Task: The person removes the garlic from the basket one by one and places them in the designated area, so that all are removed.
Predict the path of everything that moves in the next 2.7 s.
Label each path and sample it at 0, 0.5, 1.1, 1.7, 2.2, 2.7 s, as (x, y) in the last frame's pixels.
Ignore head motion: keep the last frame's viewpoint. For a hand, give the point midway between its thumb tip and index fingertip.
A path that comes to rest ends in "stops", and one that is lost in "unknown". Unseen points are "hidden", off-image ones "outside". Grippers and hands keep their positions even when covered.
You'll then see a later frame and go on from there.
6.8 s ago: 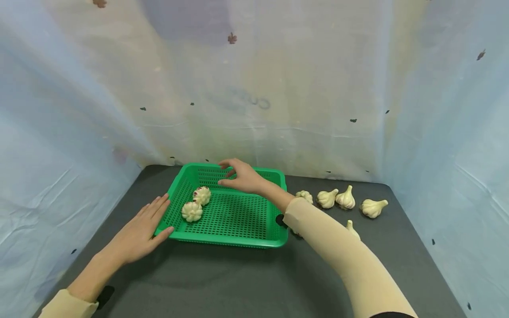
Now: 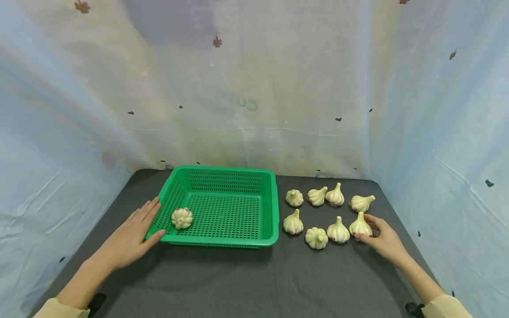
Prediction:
white garlic bulb: (360, 227) (364, 230) (368, 238) stops
right hand: (357, 224) (362, 221) (364, 202) (308, 176) (245, 177) (199, 184)

